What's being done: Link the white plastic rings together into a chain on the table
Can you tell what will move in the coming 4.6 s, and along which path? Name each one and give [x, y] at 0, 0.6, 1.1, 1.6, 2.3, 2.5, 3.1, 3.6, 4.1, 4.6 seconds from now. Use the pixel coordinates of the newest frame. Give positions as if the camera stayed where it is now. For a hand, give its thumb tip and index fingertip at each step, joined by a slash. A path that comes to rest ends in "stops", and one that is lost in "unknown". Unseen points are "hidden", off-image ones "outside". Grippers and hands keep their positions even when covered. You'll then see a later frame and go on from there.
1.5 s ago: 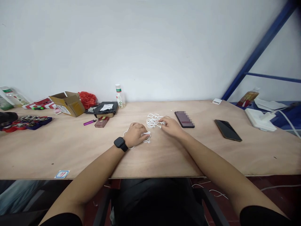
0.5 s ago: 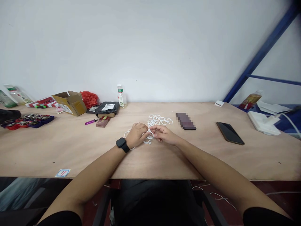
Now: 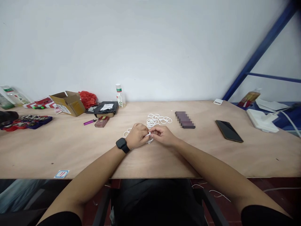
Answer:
white plastic ring: hidden hidden hidden [157, 126] [149, 133] [150, 132] [152, 132] hidden hidden hidden
left hand: [151, 135]/[148, 138] [154, 138]/[150, 139] [152, 135]/[148, 135] [151, 136]/[147, 135] [149, 131]/[147, 132] [149, 130]/[147, 132] [151, 133]/[150, 133] [152, 137]/[147, 136] [148, 129]/[150, 124] [149, 132]/[146, 132]
right hand: [151, 134]/[149, 133] [154, 135]/[152, 136] [157, 131]/[150, 126] [158, 127]/[158, 128] [151, 132]/[149, 131] [152, 132]/[150, 134] [157, 131]/[150, 132] [157, 129]/[151, 125] [153, 133]/[149, 124] [154, 129]/[150, 124]

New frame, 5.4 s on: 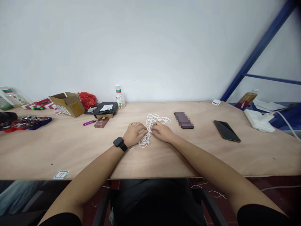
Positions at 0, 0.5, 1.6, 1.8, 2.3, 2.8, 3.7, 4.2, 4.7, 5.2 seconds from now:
white plastic ring: hidden hidden hidden hidden [155, 131] [153, 131] [147, 134] hidden hidden hidden
white plastic ring: hidden hidden hidden hidden hidden [167, 120] [167, 120] [165, 121] [163, 121] [150, 131]
left hand: [147, 131]/[147, 130] [147, 130]/[148, 129] [151, 134]/[151, 134] [151, 135]/[150, 135] [147, 134]/[141, 136] [149, 132]/[147, 130] [145, 134]/[148, 134] [144, 132]/[148, 129] [146, 131]/[148, 131] [149, 131]/[146, 133]
right hand: [153, 133]/[151, 131] [154, 131]/[153, 130] [154, 133]/[151, 135] [154, 132]/[151, 134] [159, 132]/[154, 130] [154, 128]/[153, 128] [148, 134]/[146, 136] [160, 122]/[157, 119] [164, 122]/[161, 120] [149, 132]/[146, 130]

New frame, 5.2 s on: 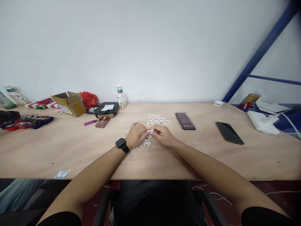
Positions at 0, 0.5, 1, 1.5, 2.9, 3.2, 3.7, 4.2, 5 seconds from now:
white plastic ring: [167, 122] [167, 122] [166, 122] [164, 122] [153, 133] [152, 132] hidden hidden hidden
white plastic ring: hidden hidden hidden hidden [162, 120] [162, 120] [161, 124] [152, 129] [152, 133]
left hand: [149, 132]/[147, 134] [152, 134]/[148, 135] [150, 133]/[147, 133] [149, 132]/[147, 131] [153, 136]/[149, 136] [151, 134]/[148, 135] [151, 137]/[149, 135] [150, 133]/[151, 129] [151, 134]/[148, 135]
right hand: [150, 132]/[147, 131] [155, 132]/[152, 135] [162, 127]/[155, 119] [166, 123]/[162, 120] [156, 134]/[152, 136] [158, 131]/[150, 127] [164, 126]/[159, 122] [153, 130]/[150, 127] [153, 134]/[152, 136]

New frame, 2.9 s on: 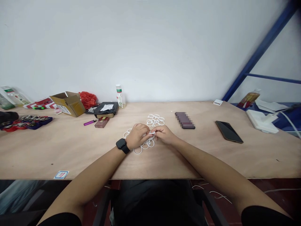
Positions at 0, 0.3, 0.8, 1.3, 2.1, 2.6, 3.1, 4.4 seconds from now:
white plastic ring: [161, 119] [161, 119] [160, 123] [152, 128] [152, 133] [152, 134] [152, 132] hidden
white plastic ring: hidden hidden hidden hidden [161, 124] [161, 124] [161, 124] [153, 133]
left hand: [152, 135]/[149, 136] [151, 134]/[148, 135] [151, 136]/[148, 135] [150, 133]/[151, 128] [151, 134]/[148, 135] stops
right hand: [156, 134]/[151, 136] [158, 131]/[150, 127] [164, 126]/[159, 121] [153, 129]/[150, 127] [153, 134]/[152, 136] [154, 134]/[152, 136] [157, 132]/[150, 130] [152, 134]/[151, 134]

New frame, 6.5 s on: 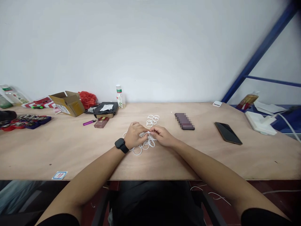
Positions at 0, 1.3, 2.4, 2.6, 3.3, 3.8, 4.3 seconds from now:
white plastic ring: hidden [154, 126] [151, 132] [151, 132] hidden hidden hidden
right hand: [151, 132]/[150, 134] [156, 128]/[154, 129] [152, 132]/[151, 133] [152, 132]/[151, 134] [162, 125]/[154, 122] [161, 122]/[156, 118] [157, 127]/[155, 123]

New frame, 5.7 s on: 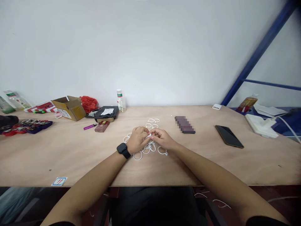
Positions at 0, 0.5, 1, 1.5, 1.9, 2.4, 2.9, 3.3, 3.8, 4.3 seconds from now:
white plastic ring: [155, 126] [155, 126] [155, 126] [155, 126] [154, 131] [151, 136] [151, 135] [151, 137] hidden hidden
left hand: [151, 137]/[150, 138] [153, 139]/[151, 141] [153, 140]/[152, 141] [151, 138]/[149, 138] [149, 136]/[150, 132] [150, 136]/[146, 138] [150, 136]/[149, 137] [152, 138]/[151, 138] [152, 138]/[148, 139] [148, 135]/[148, 130]
right hand: [151, 137]/[150, 136] [154, 138]/[151, 139] [154, 138]/[151, 140] [157, 130]/[152, 126] [156, 131]/[153, 130] [151, 136]/[150, 135] [151, 137]/[149, 134] [153, 136]/[151, 137] [154, 130]/[148, 123] [154, 130]/[149, 124]

